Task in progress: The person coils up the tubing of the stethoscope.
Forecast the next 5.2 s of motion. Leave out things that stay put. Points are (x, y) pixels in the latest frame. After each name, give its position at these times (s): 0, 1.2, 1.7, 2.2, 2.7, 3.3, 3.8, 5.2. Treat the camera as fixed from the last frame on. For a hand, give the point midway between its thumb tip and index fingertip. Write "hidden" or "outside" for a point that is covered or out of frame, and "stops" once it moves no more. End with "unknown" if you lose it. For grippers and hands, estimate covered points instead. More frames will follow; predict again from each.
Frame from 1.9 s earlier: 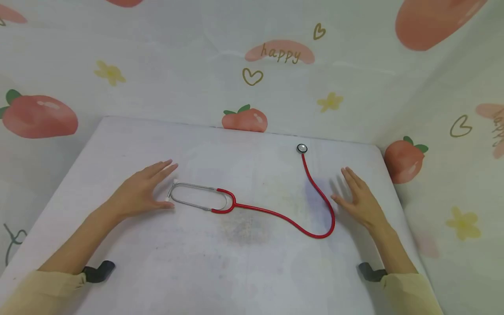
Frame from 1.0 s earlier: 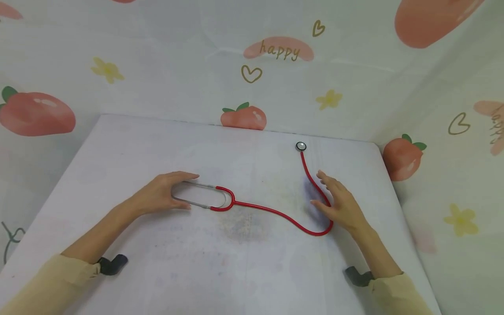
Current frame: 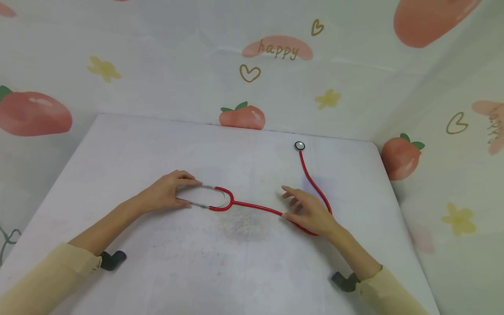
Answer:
red stethoscope: (234, 202) (235, 197) (237, 187) (245, 167) (255, 156) (253, 150) (260, 158) (266, 200)
left hand: (192, 196) (192, 194) (190, 185) (196, 173) (208, 162) (206, 159) (218, 162) (237, 189)
right hand: (282, 203) (276, 214) (280, 206) (281, 198) (270, 202) (277, 197) (268, 204) (254, 187)

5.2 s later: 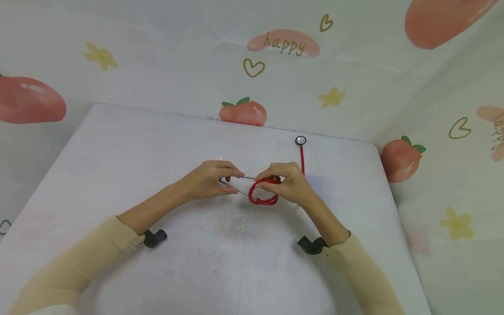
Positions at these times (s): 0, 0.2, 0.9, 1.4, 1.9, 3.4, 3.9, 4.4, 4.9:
red stethoscope: (266, 199) (267, 203) (267, 204) (267, 205) (265, 201) (252, 159) (246, 153) (242, 155) (239, 163)
left hand: (238, 187) (241, 190) (242, 191) (242, 193) (240, 191) (230, 153) (225, 148) (222, 149) (219, 156)
right hand: (255, 186) (251, 184) (248, 176) (247, 177) (254, 172) (242, 181) (245, 187) (245, 186) (257, 180)

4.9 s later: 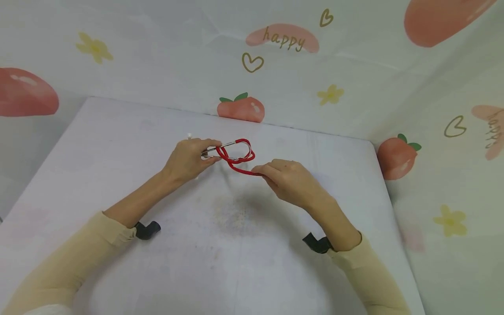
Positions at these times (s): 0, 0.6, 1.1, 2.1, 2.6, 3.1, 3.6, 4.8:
red stethoscope: (237, 159) (244, 176) (253, 189) (250, 174) (246, 162) (243, 151) (239, 151) (224, 150)
left hand: (217, 153) (225, 167) (235, 181) (234, 164) (232, 155) (227, 147) (225, 146) (211, 145)
right hand: (255, 177) (257, 172) (255, 156) (243, 150) (239, 155) (231, 168) (231, 171) (259, 194)

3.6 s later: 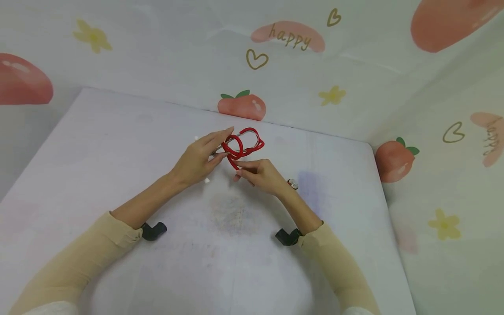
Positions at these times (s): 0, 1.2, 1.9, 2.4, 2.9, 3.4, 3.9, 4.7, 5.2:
red stethoscope: (240, 150) (226, 147) (229, 160) (240, 179) (245, 193) (248, 194) (243, 170) (231, 149) (225, 147)
left hand: (227, 144) (212, 142) (217, 154) (223, 171) (233, 185) (235, 186) (230, 165) (218, 145) (211, 142)
right hand: (232, 169) (259, 193) (261, 183) (265, 159) (266, 143) (254, 145) (241, 158) (234, 175) (241, 176)

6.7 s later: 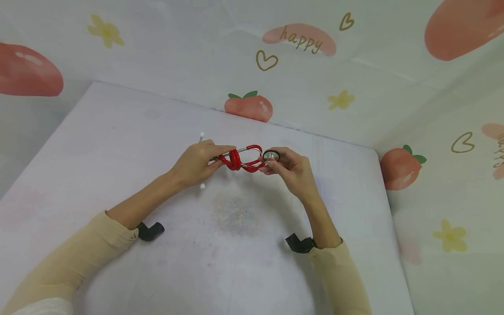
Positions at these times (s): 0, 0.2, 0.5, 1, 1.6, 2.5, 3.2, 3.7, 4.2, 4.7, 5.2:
red stethoscope: (238, 160) (241, 161) (240, 161) (241, 163) (242, 165) (242, 166) (242, 166) (244, 166) (243, 166) (245, 168) (251, 172)
left hand: (226, 156) (228, 158) (228, 158) (230, 159) (231, 161) (231, 162) (232, 163) (232, 162) (232, 163) (232, 164) (230, 167)
right hand: (265, 158) (265, 153) (263, 147) (261, 151) (257, 153) (256, 156) (255, 160) (258, 156) (258, 158) (258, 170) (265, 174)

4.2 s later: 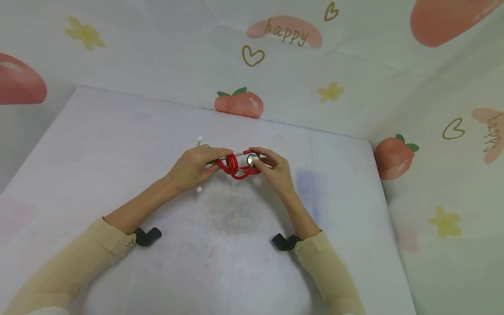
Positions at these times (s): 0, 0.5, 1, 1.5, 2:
red stethoscope: (235, 164) (236, 166) (243, 170) (249, 173) (250, 173)
right hand: (249, 155) (249, 168) (257, 171) (262, 174) (262, 175)

